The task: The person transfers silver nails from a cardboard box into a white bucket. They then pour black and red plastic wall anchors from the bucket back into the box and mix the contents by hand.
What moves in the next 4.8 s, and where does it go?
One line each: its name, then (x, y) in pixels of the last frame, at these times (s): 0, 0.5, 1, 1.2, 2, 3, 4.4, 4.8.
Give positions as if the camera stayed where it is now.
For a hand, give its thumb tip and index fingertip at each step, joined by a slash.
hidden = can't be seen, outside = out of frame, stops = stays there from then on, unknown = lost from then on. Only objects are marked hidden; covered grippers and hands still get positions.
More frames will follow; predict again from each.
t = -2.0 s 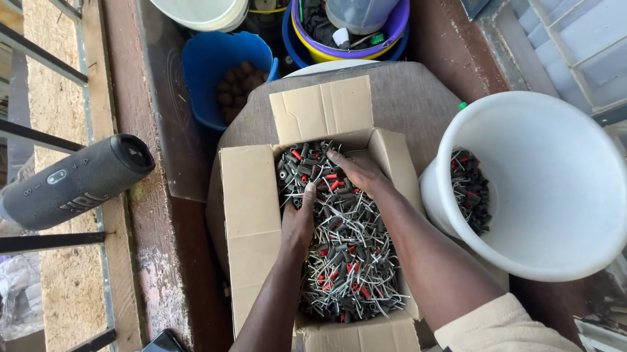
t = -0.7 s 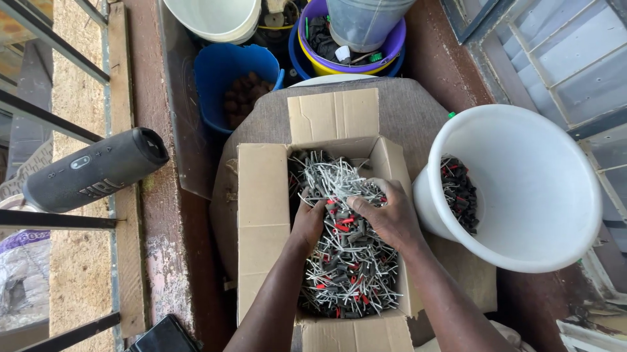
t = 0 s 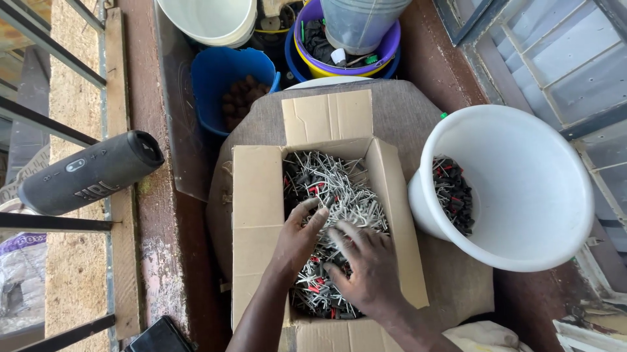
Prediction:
left hand: (322, 208)/(320, 198) (316, 241)/(320, 230) (330, 210)/(313, 207) (325, 209)/(311, 212) (326, 250)/(315, 238) (323, 288)/(312, 282) (329, 256)/(316, 241) (327, 240)/(317, 227)
right hand: (324, 263)/(330, 226) (331, 300)/(328, 264) (326, 271)/(329, 218) (339, 251)/(330, 214) (343, 260)/(356, 211) (352, 262)/(378, 236) (349, 259)/(363, 233) (345, 224)/(350, 204)

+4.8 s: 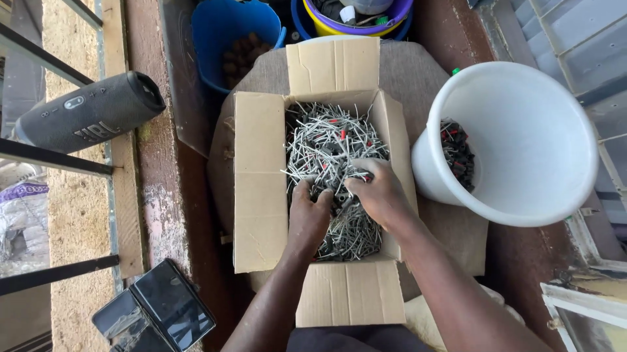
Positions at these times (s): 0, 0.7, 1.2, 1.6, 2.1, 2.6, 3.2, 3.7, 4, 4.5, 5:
left hand: (329, 194)/(320, 183) (320, 205)/(295, 210) (336, 202)/(306, 207) (328, 200)/(300, 203) (331, 193)/(299, 196) (338, 199)/(303, 194) (339, 212)/(324, 208) (341, 218)/(323, 209) (333, 217)/(319, 207) (349, 206)/(305, 193) (350, 214)/(329, 199)
right hand: (348, 178)/(353, 160) (363, 200)/(378, 213) (359, 187)/(379, 199) (355, 188)/(375, 197) (359, 192)/(379, 207) (346, 200)/(357, 196) (359, 201)/(372, 191) (364, 204)/(375, 189) (364, 206)/(377, 187) (362, 188)/(377, 192) (353, 200)/(363, 188)

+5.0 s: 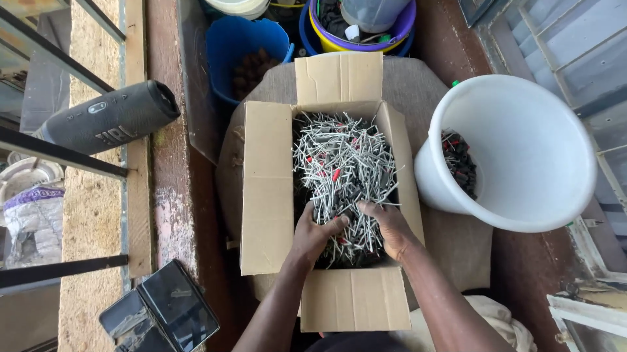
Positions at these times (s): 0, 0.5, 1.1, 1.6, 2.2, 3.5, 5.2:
left hand: (354, 217)/(333, 203) (351, 200)/(329, 196) (338, 231)/(327, 233) (341, 196)/(331, 185) (341, 198)/(308, 166) (320, 203)/(320, 176) (431, 223)/(414, 222)
right hand: (356, 204)/(366, 193) (353, 218)/(362, 198) (374, 185)/(391, 168) (343, 190)/(353, 169) (326, 157)/(345, 146) (363, 161)/(364, 145) (449, 204)/(449, 205)

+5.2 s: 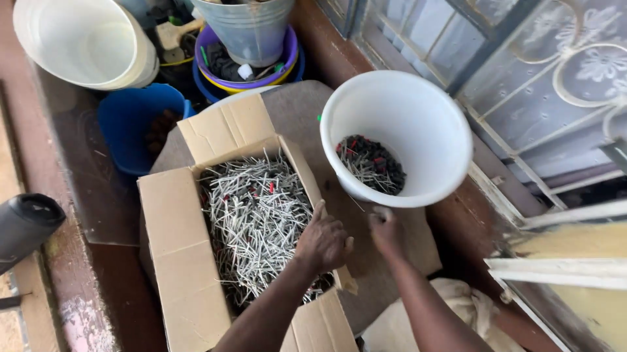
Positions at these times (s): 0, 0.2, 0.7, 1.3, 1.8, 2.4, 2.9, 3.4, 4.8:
white plastic bucket with green handle: (396, 140) (396, 140) (396, 140) (396, 140) (396, 140) (396, 140) (396, 140) (396, 140) (321, 183)
pile of black and red wall anchors: (371, 164) (371, 164) (371, 164) (371, 164) (371, 164) (371, 164) (371, 164) (371, 164) (278, 212)
left hand: (354, 240)/(342, 242) (354, 241)/(339, 243) (327, 245)/(316, 256) (339, 282)/(346, 255) (303, 263)/(320, 244) (288, 279)/(271, 264) (280, 271)/(275, 271) (282, 273)/(271, 260) (287, 260)/(272, 234)
right hand: (375, 211)/(378, 209) (359, 207)/(362, 214) (319, 207)/(320, 208) (341, 208)/(332, 201) (342, 209)/(343, 213) (343, 205)/(345, 216) (399, 251)/(392, 249) (435, 214)/(430, 212) (282, 280)/(300, 255)

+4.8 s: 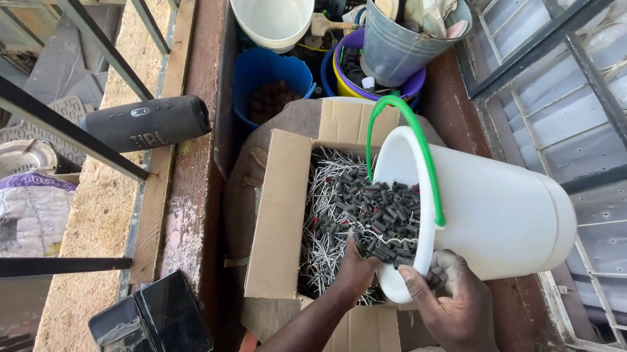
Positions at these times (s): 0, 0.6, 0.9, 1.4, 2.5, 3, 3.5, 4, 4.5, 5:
white plastic bucket with green handle: (472, 211) (453, 204) (450, 196) (438, 189) stops
pile of black and red wall anchors: (384, 215) (402, 219) (394, 210) (386, 202) (393, 194) (396, 193) (394, 194) (397, 196) stops
left hand: (382, 260)/(371, 231) (344, 243)/(334, 212) (361, 259)/(338, 220) (350, 258)/(324, 220) (350, 249)/(351, 234) (349, 259)/(353, 246) (346, 238)/(350, 232) (346, 238)/(342, 238) (326, 222)/(331, 222) (342, 242)/(337, 238)
right hand: (406, 275)/(423, 261) (439, 255)/(462, 255) (433, 250)/(453, 262) (442, 250)/(466, 258) (459, 243)/(470, 253) (462, 238)/(475, 253) (462, 236)/(476, 252) (463, 235)/(476, 246) (462, 235)/(475, 243) (469, 234)/(476, 245)

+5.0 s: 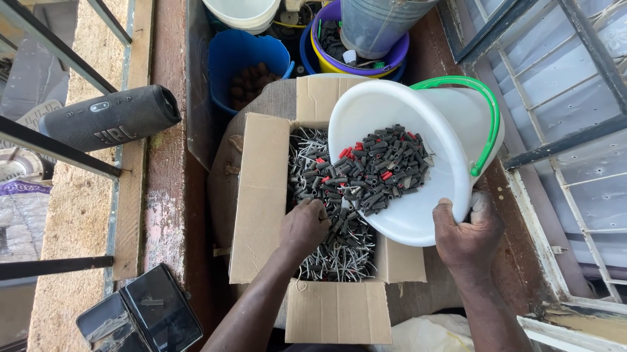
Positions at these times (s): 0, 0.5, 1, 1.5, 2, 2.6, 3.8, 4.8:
left hand: (328, 222)/(322, 218) (322, 209)/(333, 202) (350, 213)/(341, 204) (335, 216)/(332, 216) (340, 209)/(335, 208) (339, 198)/(340, 207) (349, 197)/(348, 198) (338, 182)/(343, 177)

